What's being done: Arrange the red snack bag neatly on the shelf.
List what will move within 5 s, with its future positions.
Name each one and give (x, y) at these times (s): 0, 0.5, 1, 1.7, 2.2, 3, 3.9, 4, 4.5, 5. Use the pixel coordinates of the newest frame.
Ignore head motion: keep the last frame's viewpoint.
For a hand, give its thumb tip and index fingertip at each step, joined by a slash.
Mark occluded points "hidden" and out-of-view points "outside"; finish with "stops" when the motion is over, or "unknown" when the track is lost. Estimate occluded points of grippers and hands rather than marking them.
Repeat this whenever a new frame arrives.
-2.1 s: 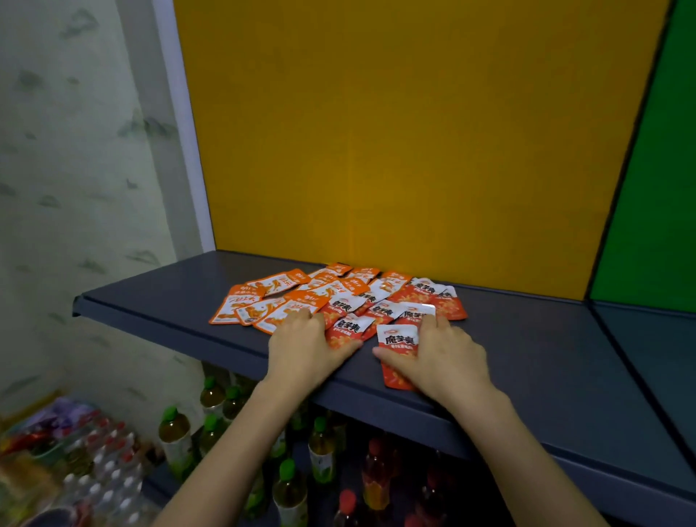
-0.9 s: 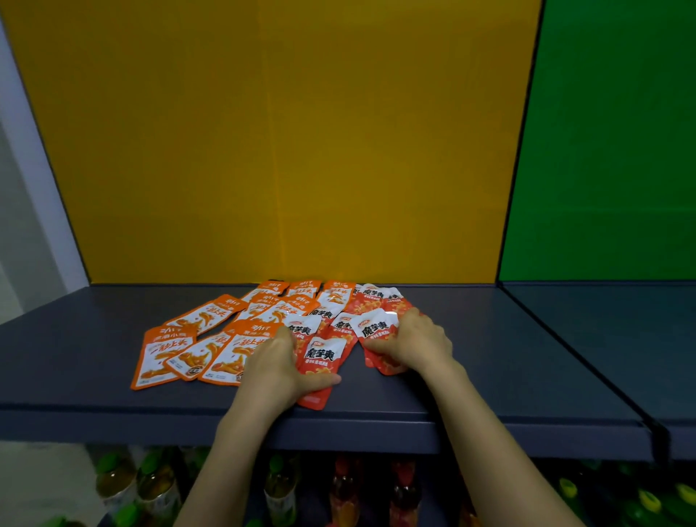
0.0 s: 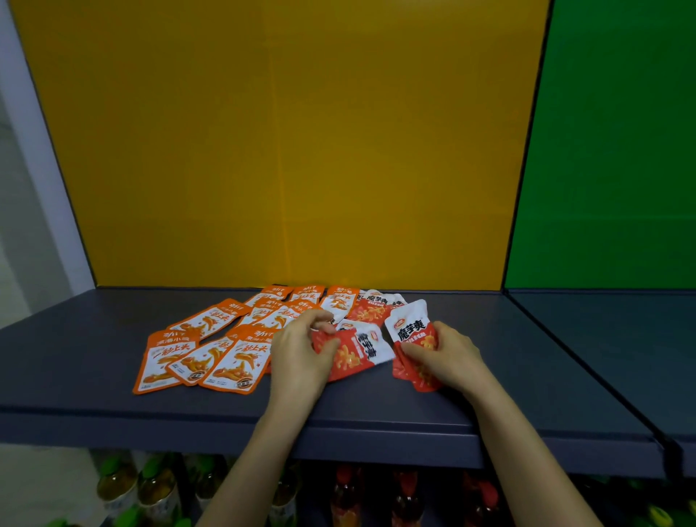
red snack bag: (415, 339) (416, 338) (418, 339) (520, 311) (662, 306) (606, 300) (616, 309) stops
red snack bag: (405, 354) (404, 353) (404, 354) (485, 308) (625, 315) (573, 310) stops
red snack bag: (355, 350) (352, 339) (360, 348) (382, 306) (539, 289) (540, 293) (569, 292) (582, 293) (655, 286) (651, 308)
red snack bag: (346, 335) (346, 333) (346, 332) (367, 288) (517, 273) (522, 280) (547, 295) (554, 291) (575, 304) (617, 330)
left hand: (337, 335)/(333, 312) (359, 331)/(327, 336) (372, 350)/(336, 340) (393, 296)/(382, 281) (547, 276)/(533, 269) (547, 282)/(536, 280) (576, 286)/(561, 282) (591, 289)/(566, 281) (568, 285)/(578, 287) (615, 315)/(609, 316)
right hand: (400, 338)/(416, 337) (401, 336)/(416, 334) (403, 336)/(418, 334) (495, 301)/(497, 299) (630, 303)/(630, 307) (588, 294)/(594, 296) (613, 272)/(604, 284) (606, 270)/(593, 289) (671, 272)/(659, 277) (659, 293)/(662, 294)

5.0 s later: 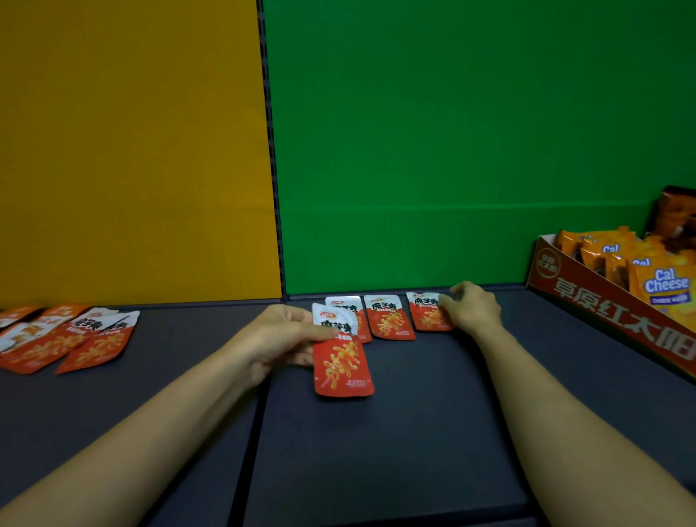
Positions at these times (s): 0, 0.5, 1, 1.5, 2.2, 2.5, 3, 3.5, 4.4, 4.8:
red snack bag: (340, 352) (355, 382) stops
red snack bag: (100, 343) (100, 343) (100, 343) (100, 343) (78, 339) (102, 337) (145, 340) (156, 331) (141, 335) (138, 337)
red snack bag: (57, 341) (57, 341) (57, 341) (57, 341) (57, 341) (57, 341) (102, 340) (117, 335) (96, 345) (88, 348)
red snack bag: outside outside outside outside outside outside (6, 332) (64, 330) (50, 325) outside
red snack bag: hidden hidden hidden hidden outside outside hidden hidden (71, 358) outside
left hand: (341, 332)/(333, 335) (355, 359)/(325, 376) (226, 329)/(208, 327) outside outside outside (45, 341)/(34, 321) (90, 333)/(63, 316) (71, 343)/(68, 320) outside
right hand: (440, 293)/(449, 293) (401, 288)/(401, 279) (260, 302)/(258, 289) (76, 328)/(105, 322) (41, 340)/(137, 311) (66, 346)/(121, 330) (126, 350)/(124, 342) (144, 340)/(132, 337) (127, 342)/(116, 336) (120, 345)/(113, 337)

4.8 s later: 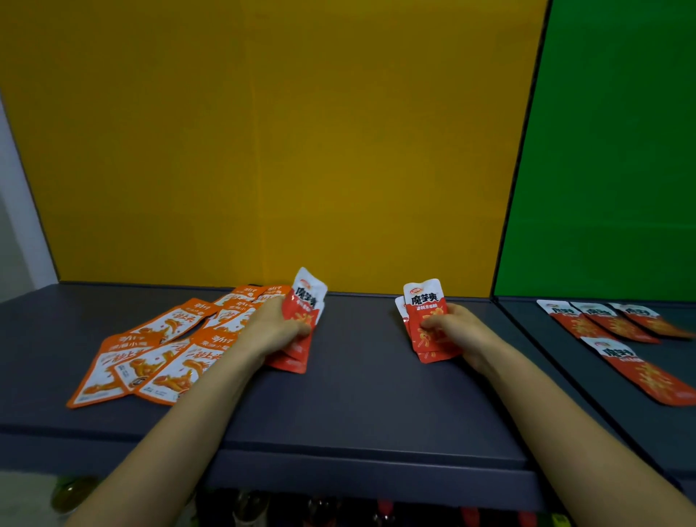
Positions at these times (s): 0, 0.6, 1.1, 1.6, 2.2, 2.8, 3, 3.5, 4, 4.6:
red snack bag: (430, 317) (428, 319) (428, 318) (522, 319) outside (678, 350) outside outside outside outside
red snack bag: (407, 322) (405, 324) (407, 322) (500, 325) outside (677, 369) (681, 363) stops
red snack bag: (302, 311) (319, 328) (332, 323) (429, 304) (624, 292) (594, 305) (596, 306) (630, 308) outside outside
red snack bag: (298, 342) (311, 357) (321, 348) (415, 339) (590, 325) (571, 341) (574, 339) (603, 349) (694, 389) (652, 351)
red snack bag: (283, 344) (291, 355) (298, 363) (447, 352) (631, 333) (604, 351) (607, 350) (627, 374) outside (673, 414)
left hand: (312, 325)/(308, 309) (328, 342)/(302, 318) (337, 340)/(317, 314) (431, 320)/(430, 315) (600, 299)/(593, 296) (578, 314)/(568, 310) (578, 313)/(572, 309) (614, 313)/(609, 314) outside/(694, 338) (681, 361)/(652, 336)
right hand: (421, 322)/(417, 315) (420, 323)/(418, 317) (421, 317)/(417, 313) (509, 315)/(502, 310) outside (679, 343)/(671, 331) outside/(687, 333) outside outside/(680, 321) outside

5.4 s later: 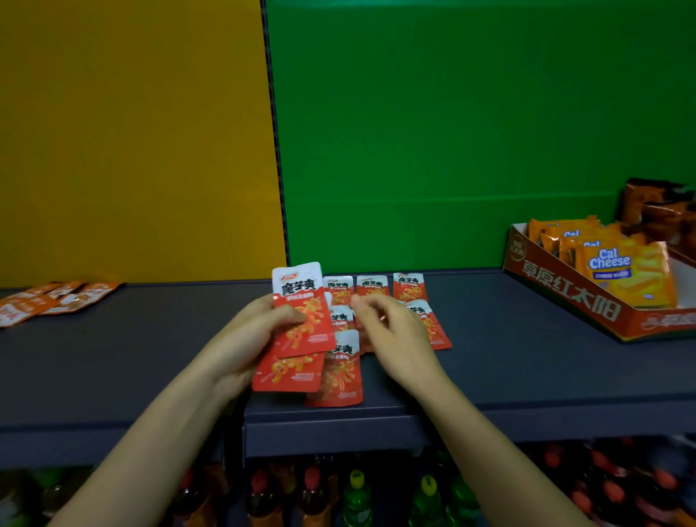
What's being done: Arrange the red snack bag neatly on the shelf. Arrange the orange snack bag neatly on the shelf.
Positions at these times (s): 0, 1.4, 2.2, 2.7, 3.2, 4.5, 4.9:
red snack bag: (301, 310) (434, 359) (432, 364) (432, 364) hidden hidden hidden
red snack bag: (290, 367) (382, 352) (387, 360) (387, 360) hidden hidden hidden
orange snack bag: hidden hidden hidden outside outside outside (4, 304)
left hand: (310, 313)/(314, 305) (382, 318)/(362, 319) (327, 300)/(323, 300) (2, 386)/outside outside outside outside
right hand: (351, 294)/(346, 307) (432, 333)/(457, 356) (399, 313)/(400, 322) (99, 376)/(101, 369) outside outside outside/(47, 292)

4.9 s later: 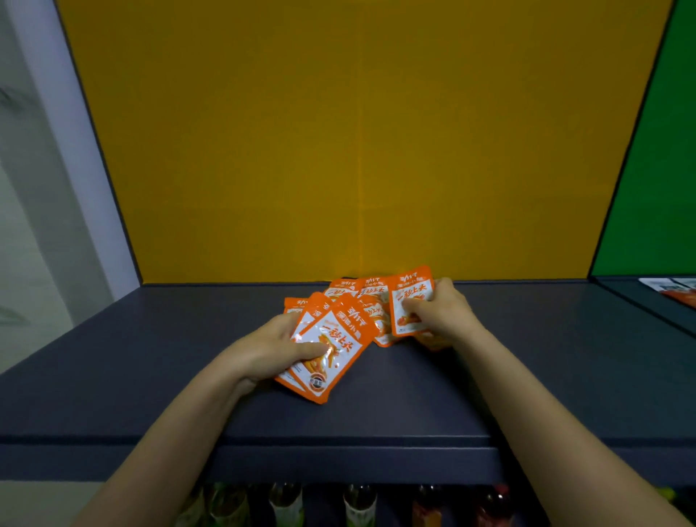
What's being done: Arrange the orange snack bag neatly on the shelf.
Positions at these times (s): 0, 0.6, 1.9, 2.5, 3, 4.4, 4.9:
orange snack bag: (412, 302) (410, 325) (453, 316) outside outside outside outside
orange snack bag: hidden hidden (422, 336) outside outside outside outside
orange snack bag: (332, 349) (297, 330) (303, 302) (584, 333) outside outside outside
orange snack bag: (301, 359) (276, 342) (287, 341) (587, 387) outside outside outside
orange snack bag: (295, 305) hidden (281, 277) (565, 303) outside outside outside
left hand: (330, 345)/(326, 331) (301, 321)/(265, 304) (314, 294)/(312, 291) (620, 319)/(617, 328) outside outside outside
right hand: (402, 299)/(425, 289) (400, 320)/(437, 309) (443, 312)/(447, 310) outside outside outside outside

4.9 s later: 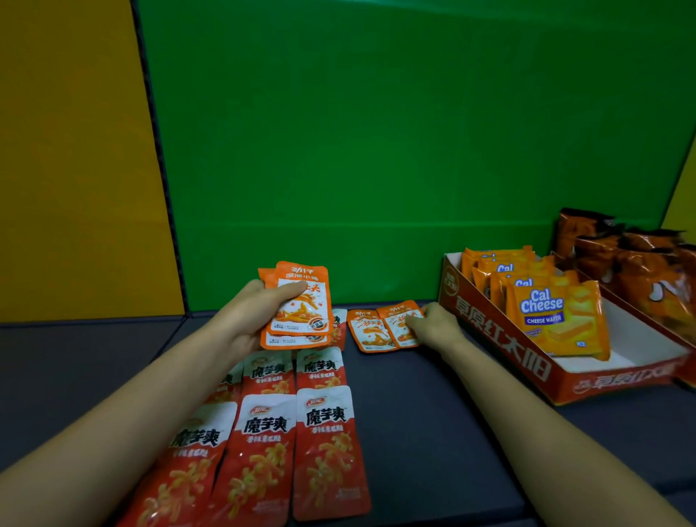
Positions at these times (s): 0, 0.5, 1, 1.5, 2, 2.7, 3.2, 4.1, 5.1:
orange snack bag: (300, 299) (320, 307) (364, 287) (435, 320) (437, 325) (445, 327) (451, 330) (451, 330) hidden
orange snack bag: (294, 337) (306, 350) (312, 325) (302, 327) (303, 331) (418, 348) (440, 369) (387, 412) hidden
orange snack bag: (269, 279) (286, 290) (299, 283) (287, 288) (287, 292) (370, 335) (387, 371) hidden hidden
left hand: (310, 288)/(310, 298) (329, 294)/(328, 302) (323, 283)/(326, 299) (308, 289)/(309, 305) (311, 293)/(310, 309) (372, 312)/(377, 323) (388, 349)/(366, 339) (219, 333)/(218, 329) outside
right hand: (407, 313)/(416, 319) (376, 273)/(381, 291) (373, 279)/(369, 284) (456, 308)/(448, 299) (439, 316)/(455, 307) (423, 318)/(422, 347) (440, 334)/(469, 358) (309, 339)/(300, 333) outside

